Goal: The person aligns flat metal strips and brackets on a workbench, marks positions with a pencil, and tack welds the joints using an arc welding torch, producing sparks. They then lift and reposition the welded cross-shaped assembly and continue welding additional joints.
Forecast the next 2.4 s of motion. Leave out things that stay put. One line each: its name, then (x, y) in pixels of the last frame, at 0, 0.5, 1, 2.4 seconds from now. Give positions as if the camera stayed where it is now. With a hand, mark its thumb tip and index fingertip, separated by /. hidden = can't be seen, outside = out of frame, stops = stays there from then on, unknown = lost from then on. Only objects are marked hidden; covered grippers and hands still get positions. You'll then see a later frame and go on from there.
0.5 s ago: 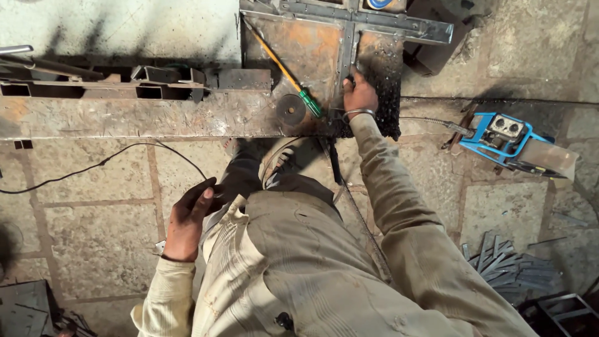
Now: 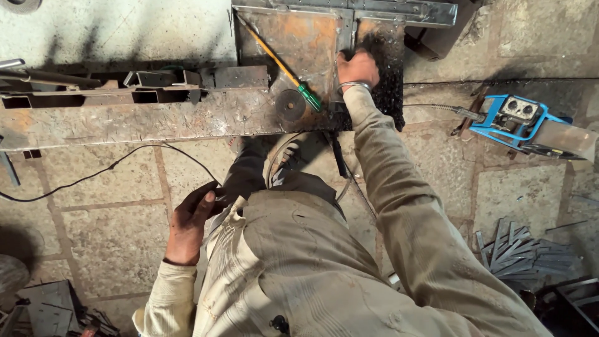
right hand: (337, 54)/(355, 58) (339, 56)/(356, 58) (341, 57)/(357, 58) (330, 79)/(347, 80)

